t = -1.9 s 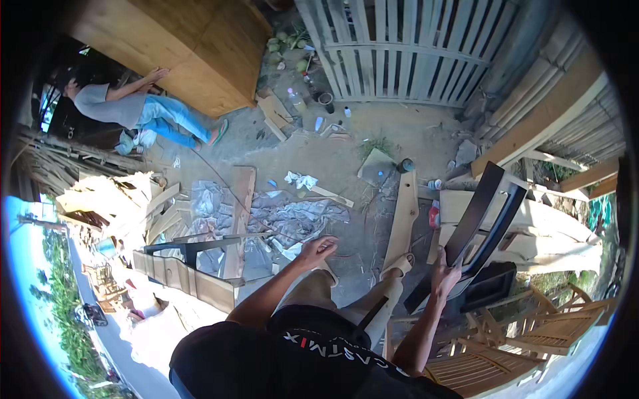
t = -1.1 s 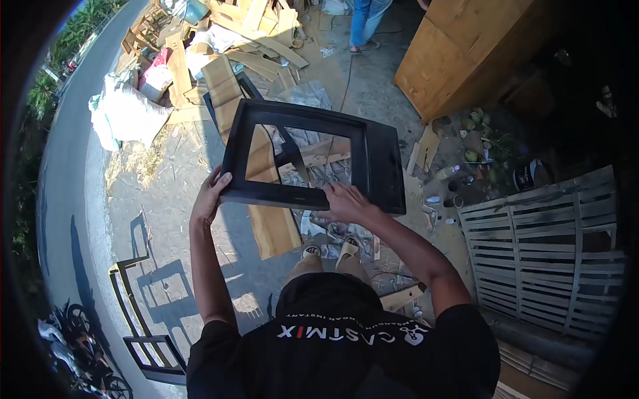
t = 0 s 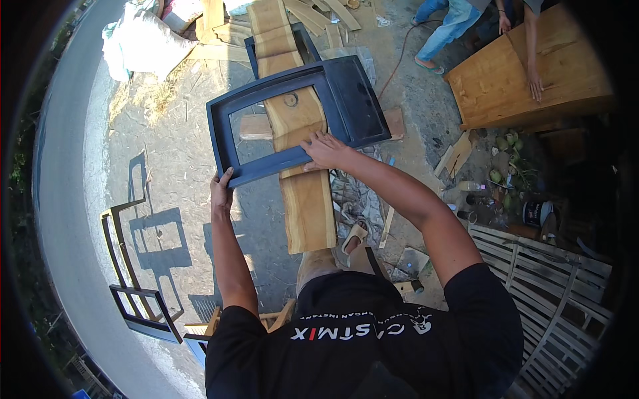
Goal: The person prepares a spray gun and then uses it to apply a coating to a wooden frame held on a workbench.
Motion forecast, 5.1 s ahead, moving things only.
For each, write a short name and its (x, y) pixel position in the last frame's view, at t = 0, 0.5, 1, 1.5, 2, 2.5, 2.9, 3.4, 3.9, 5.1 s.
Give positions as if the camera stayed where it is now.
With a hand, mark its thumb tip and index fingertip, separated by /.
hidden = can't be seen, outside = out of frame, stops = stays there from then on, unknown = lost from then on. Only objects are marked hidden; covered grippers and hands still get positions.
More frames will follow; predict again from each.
black wooden frame with panel: (298, 120) (284, 124) (286, 117) (284, 118) (266, 113) (298, 120) stops
spray gun with metal cup: (416, 285) (416, 285) (416, 285) (416, 285) (416, 285) (416, 285) (416, 285) (416, 284) (466, 280) (496, 248)
red air hose: (393, 72) (393, 72) (393, 72) (393, 72) (393, 72) (393, 72) (393, 72) (393, 72) (416, 222) (410, 191)
left hand: (232, 169)/(232, 164) (223, 172)/(225, 167) (222, 168)/(222, 163) (220, 168)/(216, 162) (203, 145)/(183, 145) (361, 157)/(346, 133) (393, 249)/(390, 251) (391, 260)/(392, 259) (426, 287)/(428, 277) (430, 255)/(433, 247)
right hand: (307, 172)/(310, 145) (342, 160)/(356, 142) (360, 108)/(359, 114) (358, 109)/(361, 113) (399, 232)/(396, 242) (391, 283)/(387, 288) (400, 277)/(397, 284) (411, 276)/(407, 279) (448, 279)/(451, 281) (472, 245)/(474, 246)

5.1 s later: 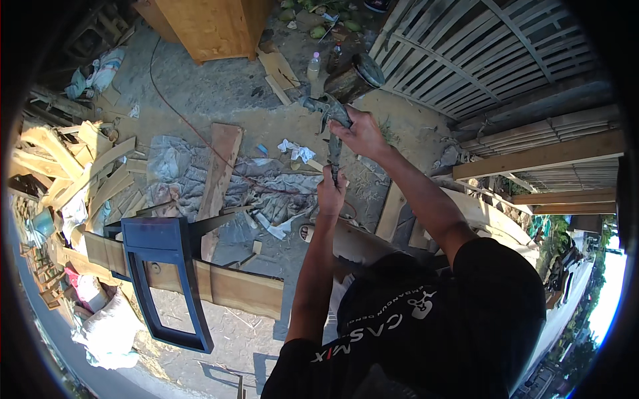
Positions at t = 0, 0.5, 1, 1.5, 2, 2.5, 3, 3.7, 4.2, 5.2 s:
spray gun with metal cup: (342, 98) (403, 147) (407, 165) (403, 160) (415, 160) (404, 127) hidden hidden hidden hidden
red air hose: (255, 184) (344, 176) (348, 181) (347, 182) (349, 167) (307, 152) (289, 137) (223, 156) (215, 159) (140, 93)
air blow gun with long nozzle: (289, 86) (289, 86) (289, 86) (289, 86) (289, 86) (289, 86) (324, 79) (285, 110) (239, 124) (150, 113)
left hand: (342, 174)/(334, 167) (299, 184)/(293, 185) (320, 186)/(317, 189) (329, 194)/(325, 196) (332, 188)/(327, 192) (325, 169)/(321, 172) (332, 152)/(328, 155) (309, 161)/(303, 165) (276, 175)/(271, 179) (202, 123)/(202, 131)
right hand: (336, 125)/(340, 122) (383, 168)/(388, 167) (392, 178)/(396, 180) (387, 172)/(391, 173) (384, 175)/(389, 180) (313, 98)/(320, 92) (318, 89)/(321, 89) (298, 123)/(289, 126) (257, 134)/(248, 141) (144, 113)/(140, 138)

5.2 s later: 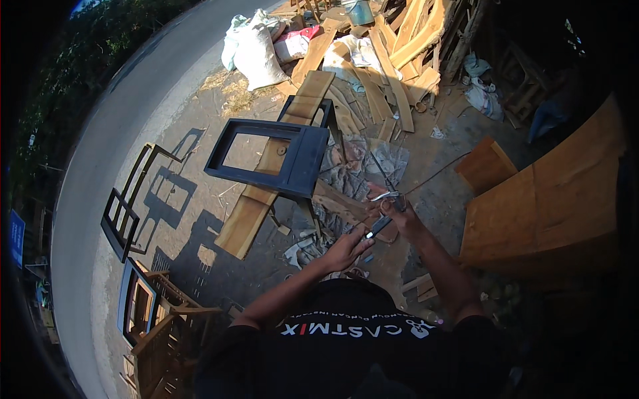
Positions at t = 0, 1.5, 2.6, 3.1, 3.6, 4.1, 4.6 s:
red air hose: (419, 185) (324, 222) (270, 215) (310, 248) (356, 214) (377, 199) (356, 179)
air blow gun with long nozzle: (392, 200) (331, 143) (257, 166) (332, 198) (370, 154) (360, 151) (335, 120)
left hand: (372, 243)/(368, 239) (296, 189)/(292, 173) (238, 187)/(218, 177) (296, 196)/(292, 175) (321, 166)/(318, 145) (315, 167)/(310, 149) (292, 133)/(290, 130)
right hand: (388, 201)/(375, 187) (306, 149)/(324, 158) (249, 174)/(266, 175) (331, 184)/(339, 199) (356, 149)/(360, 168) (350, 148)/(352, 157) (324, 119)/(332, 131)

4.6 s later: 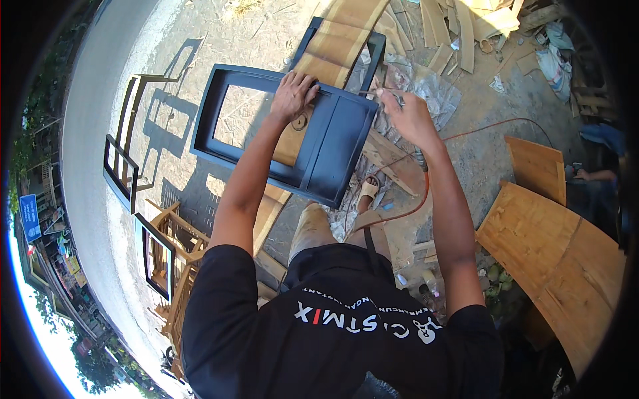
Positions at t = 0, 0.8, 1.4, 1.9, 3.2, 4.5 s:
black wooden frame with panel: (283, 133) (280, 128) (271, 130) (270, 125) (273, 132) (240, 168)
red air hose: (404, 214) (287, 213) (262, 212) (332, 179) (408, 246) (414, 291)
air blow gun with long nozzle: (394, 100) (223, 110) (230, 128) (279, 98) (457, 179) (361, 194)
left hand: (318, 87)/(314, 78) (215, 120)/(217, 117) (223, 156)/(237, 145) (209, 138)/(201, 138) (247, 61)/(246, 77) (122, 199)/(151, 127)
right hand: (376, 94)/(384, 106) (212, 116)/(241, 113) (218, 142)/(237, 130) (267, 106)/(297, 110) (465, 164)/(452, 183) (327, 251)/(334, 206)

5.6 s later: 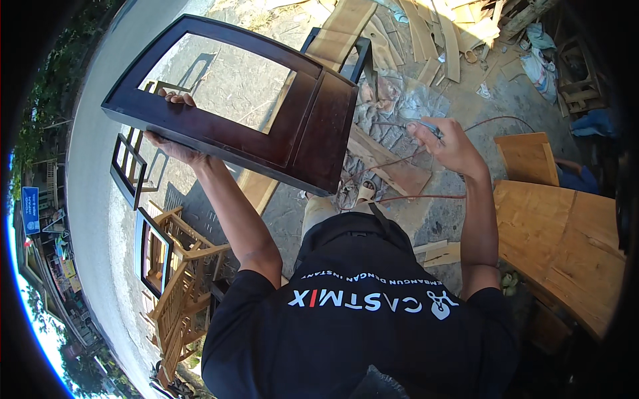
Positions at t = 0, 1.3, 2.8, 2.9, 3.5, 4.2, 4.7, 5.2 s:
black wooden frame with panel: (240, 103) (281, 37) (229, 77) (227, 82) (235, 99) (280, 98) (286, 105) (268, 97)
red air hose: (419, 197) (395, 167) (386, 172) (389, 179) (421, 112) (418, 109) (356, 163) (329, 158)
air blow gun with long nozzle: (427, 130) (444, 123) (386, 52) (368, 56) (364, 108) (368, 105) (388, 96) (331, 82)
left hand: (147, 136)/(163, 96) (178, 66)/(213, 54) (227, 118)/(199, 83) (231, 127)/(202, 89) (238, 149)/(216, 110) (253, 123)/(253, 122) (264, 131)/(263, 135) (302, 145)/(298, 129)
right hand: (411, 135)/(414, 145) (376, 126)/(411, 69) (356, 55)/(374, 74) (347, 47)/(367, 62) (371, 78)/(356, 92) (361, 95)/(364, 95) (374, 86)/(382, 98) (311, 88)/(337, 98)

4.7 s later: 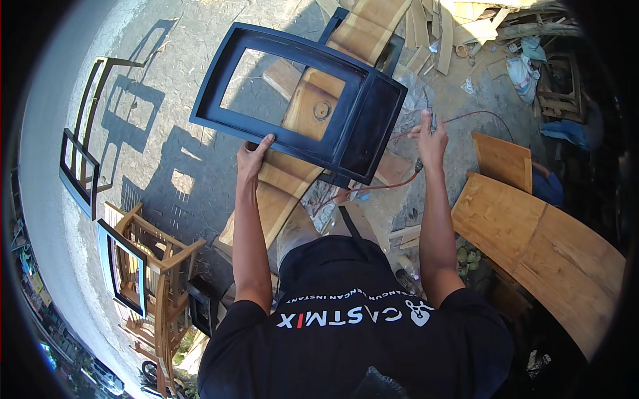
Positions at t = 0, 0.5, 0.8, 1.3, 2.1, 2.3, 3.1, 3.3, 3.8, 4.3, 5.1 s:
black wooden frame with panel: (300, 103) (290, 97) (284, 98) (278, 103) (308, 104) (324, 106) (329, 116) stops
red air hose: (384, 187) (377, 197) (324, 173) (327, 198) (392, 242) (405, 242) (369, 265) (347, 273) (372, 232) (372, 221) (352, 251)
air blow gun with long nozzle: (429, 122) (384, 103) (285, 50) (280, 117) (424, 156) (433, 147) (411, 245) (405, 266) (376, 292) (397, 258) (410, 256)
left hand: (271, 136)/(264, 136) (326, 161)/(319, 140) (321, 166)/(323, 150) (306, 158)/(319, 145) (331, 168)/(340, 144) (364, 174)/(374, 136) (452, 389)/(449, 386) (420, 374)/(414, 372) (335, 276)/(336, 269) (360, 261)/(359, 257) (340, 261)/(341, 258)
right hand: (420, 109)/(418, 117) (363, 106)/(386, 120) (272, 51)/(294, 75) (271, 126)/(300, 118) (403, 154)/(410, 163) (408, 147)/(414, 159) (408, 230)/(392, 228) (406, 254)/(392, 247) (374, 280)/(366, 272) (397, 253)/(391, 249) (319, 279)/(317, 279)

